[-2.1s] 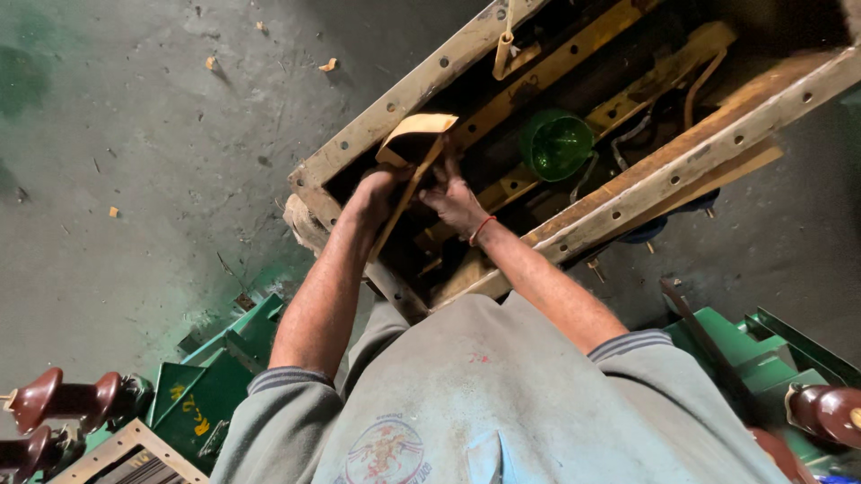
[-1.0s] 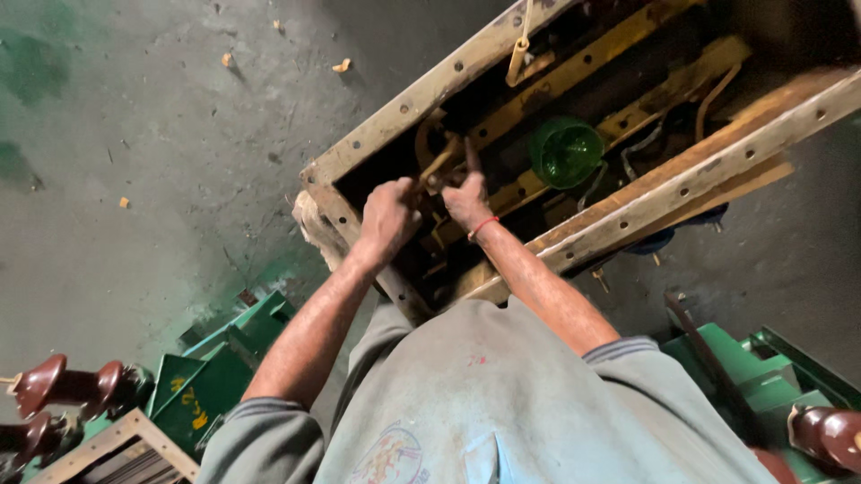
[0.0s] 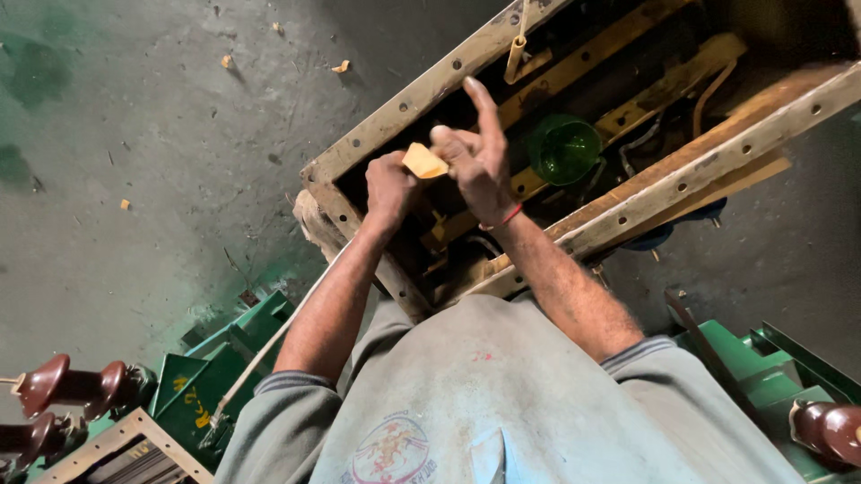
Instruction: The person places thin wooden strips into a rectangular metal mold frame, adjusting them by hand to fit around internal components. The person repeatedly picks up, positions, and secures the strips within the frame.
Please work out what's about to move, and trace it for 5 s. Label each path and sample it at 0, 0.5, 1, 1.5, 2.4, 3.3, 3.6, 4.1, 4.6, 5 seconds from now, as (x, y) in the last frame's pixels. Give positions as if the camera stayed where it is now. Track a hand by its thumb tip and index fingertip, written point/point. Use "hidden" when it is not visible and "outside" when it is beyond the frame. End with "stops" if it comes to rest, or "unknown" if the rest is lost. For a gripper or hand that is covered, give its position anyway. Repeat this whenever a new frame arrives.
narrow tan paper tape strip: (425, 161) (369, 132) (394, 153) (407, 149) (414, 145) (390, 149) (405, 157) (432, 184) (431, 162) (384, 136)
paper-wrapped lead wire with white end: (348, 245) (396, 208) (392, 213) (411, 185) (257, 355) (383, 212) (384, 212) (429, 161) (413, 178) (399, 191)
left hand: (419, 164)/(414, 163) (421, 162)/(425, 172) (416, 170)/(424, 178) (401, 187)/(395, 180) (419, 180)/(411, 174) (407, 179)/(410, 192) (407, 181)/(408, 194) (420, 179)/(422, 159) (418, 175)/(408, 176) (402, 165)/(405, 174)
right hand: (447, 138)/(474, 87) (428, 186)/(468, 140) (422, 182)/(452, 136) (417, 180)/(459, 135) (452, 139)/(457, 109) (417, 192)/(456, 142) (418, 188)/(458, 142) (432, 174)/(476, 129) (439, 143)/(475, 96) (442, 174)/(470, 113)

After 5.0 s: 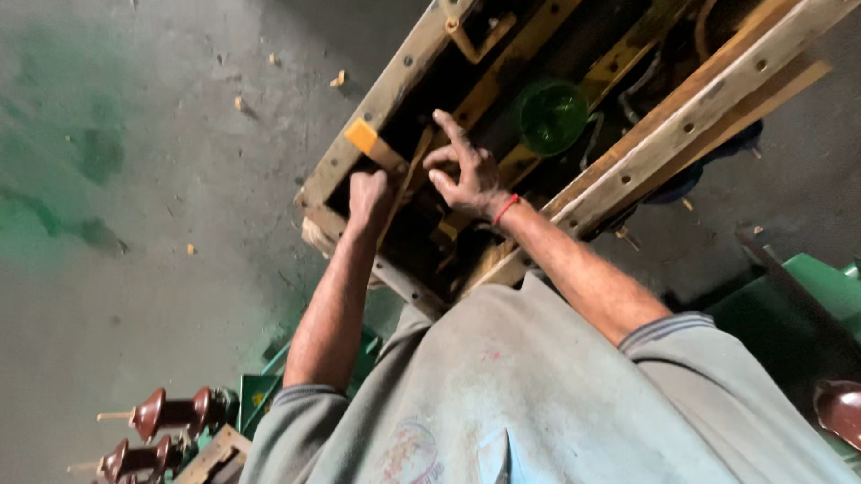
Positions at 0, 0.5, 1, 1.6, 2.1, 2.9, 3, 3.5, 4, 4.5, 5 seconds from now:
narrow tan paper tape strip: (374, 145) (393, 157) hidden hidden (440, 178) (399, 157) (392, 154) (396, 155) hidden hidden hidden
paper-wrapped lead wire with white end: (401, 195) (393, 227) (412, 187) (422, 168) (392, 232) (419, 161) (406, 198) (399, 228) (411, 198) (422, 174) (417, 178)
left hand: (397, 169)/(403, 177) (406, 175)/(416, 177) (401, 182)/(391, 181) (417, 185)/(412, 169) (417, 185)/(410, 150) (416, 168)/(413, 170) (410, 169)/(410, 175) (409, 170)/(416, 170) (417, 168)/(419, 177) (421, 173)/(417, 167) (420, 174)/(421, 162)
right hand: (433, 171)/(441, 105) (420, 175)/(389, 138) (428, 179)/(383, 157) (443, 165)/(436, 128) (449, 167)/(470, 121) (441, 126)/(451, 98) (433, 149)/(448, 91) (432, 174)/(401, 138) (444, 173)/(391, 151) (439, 164)/(411, 150) (437, 161)/(409, 144)

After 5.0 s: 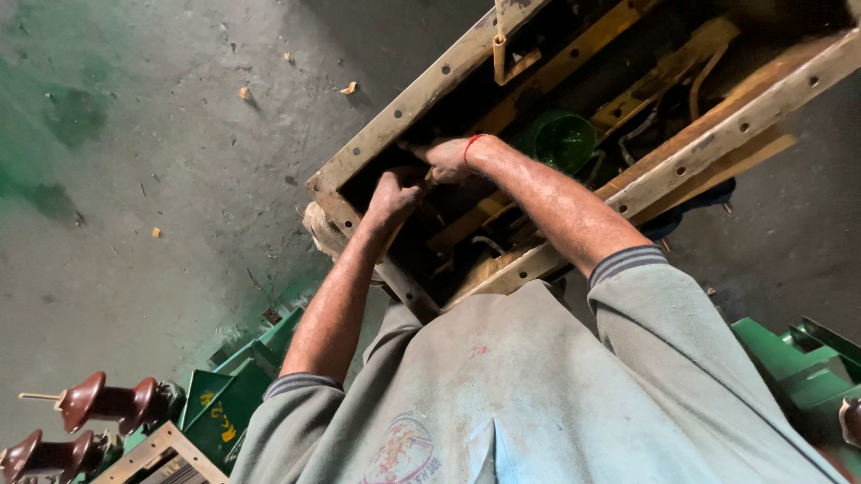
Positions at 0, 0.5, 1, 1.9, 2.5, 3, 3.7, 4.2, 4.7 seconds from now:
paper-wrapped lead wire with white end: (420, 188) (402, 221) (405, 218) (432, 167) (428, 175) (432, 165) stops
left hand: (424, 184)/(426, 174) (426, 186)/(427, 191) (433, 175)/(442, 173) (432, 179)/(422, 178) (427, 171)/(405, 157) (425, 172)/(399, 141) (427, 172)/(394, 142) (425, 170)/(390, 143) (431, 176)/(424, 171)
right hand: (442, 175)/(417, 156) (469, 193)/(432, 153) (451, 181)/(438, 181) (439, 180)/(439, 128) (435, 172)/(430, 172) (440, 172)/(426, 129) (443, 166)/(438, 131) (432, 168)/(430, 168) (439, 171)/(429, 144)

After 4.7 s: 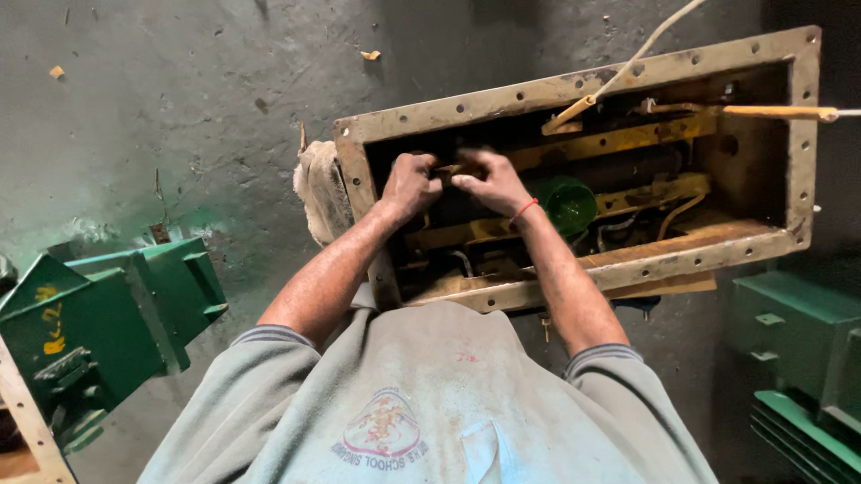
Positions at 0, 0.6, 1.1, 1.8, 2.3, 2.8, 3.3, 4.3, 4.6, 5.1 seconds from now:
paper-wrapped lead wire with white end: (445, 169) (429, 187) (408, 212) (395, 237) (395, 225) (431, 191) (382, 225) (363, 215) (362, 209) (375, 218)
left hand: (441, 179)/(436, 171) (428, 165)/(421, 177) (440, 171)/(446, 178) (432, 192)/(429, 181) (432, 190)/(430, 192) (432, 205)/(425, 195) (428, 183)/(428, 180) (406, 180)/(399, 193) (406, 183)/(397, 194) (420, 176)/(417, 189)
right hand: (453, 178)/(456, 151) (457, 177)/(454, 155) (451, 187)/(436, 176) (454, 193)/(450, 187) (457, 197)/(445, 168) (447, 189)/(443, 183) (448, 162)/(453, 161) (434, 175)/(430, 165) (426, 177)/(428, 174) (432, 180)/(434, 175)

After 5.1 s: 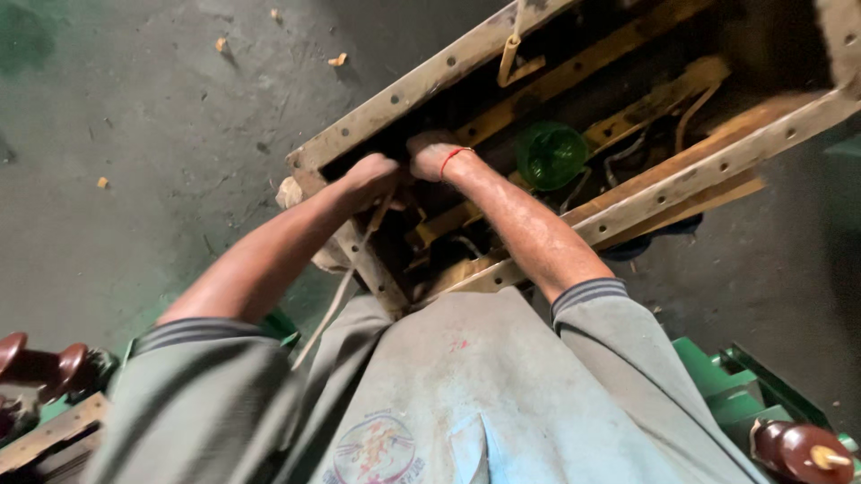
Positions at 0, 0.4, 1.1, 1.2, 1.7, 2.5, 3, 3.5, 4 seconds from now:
paper-wrapped lead wire with white end: (373, 225) (369, 225) (408, 141) (395, 140) (398, 173) (386, 156) (387, 71) (372, 103) (391, 145)
left hand: (401, 168)/(403, 182) (331, 260)/(330, 205) (406, 145)/(410, 135) (406, 140)/(412, 131) (423, 160)/(400, 133) (398, 204)/(354, 167) (400, 75)/(386, 71) (398, 92)/(394, 85) (520, 188)/(462, 152)
right hand: (415, 168)/(417, 161) (450, 146)/(419, 123) (378, 173)/(373, 163) (370, 168)/(363, 143) (449, 154)/(443, 131) (551, 318)/(563, 295) (556, 327)/(576, 302) (559, 305)/(580, 280) (597, 311)/(619, 286)

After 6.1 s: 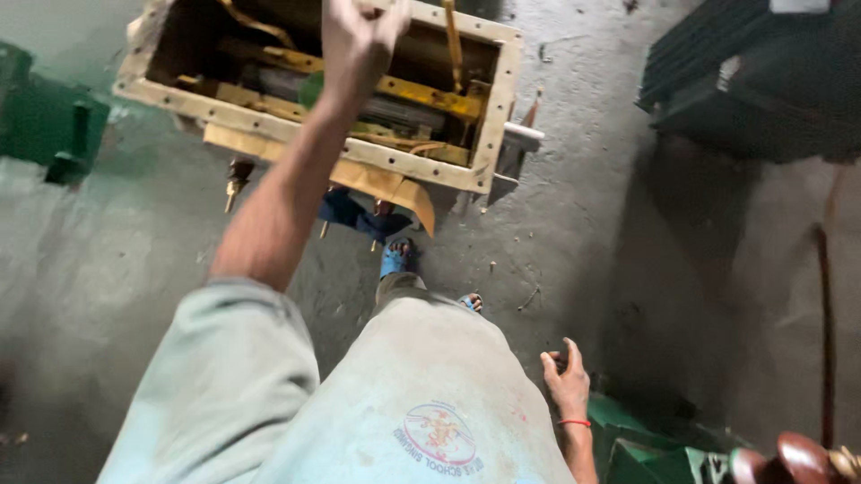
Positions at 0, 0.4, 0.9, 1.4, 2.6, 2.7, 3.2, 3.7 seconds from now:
long wide tan paper strip: (330, 171) (330, 171) (330, 171) (272, 155) (173, 235) (134, 233) (144, 243) (54, 177)
short wide tan paper strip: hidden hidden hidden (353, 171) (333, 169) (329, 173) (224, 154) (77, 180)
left hand: (385, 37)/(366, 20) (342, 235)/(344, 241) (338, 229)/(341, 237) (321, 196)/(348, 203) (147, 230)/(155, 211) (131, 232)/(143, 209) (118, 217)/(162, 215) (5, 174)/(86, 164)
right hand: (544, 353)/(566, 336) (470, 281)/(481, 247) (388, 204)/(368, 178) (375, 205)/(350, 188) (375, 196)/(363, 177) (369, 195)/(357, 182) (249, 195)/(218, 169) (98, 221)/(43, 188)

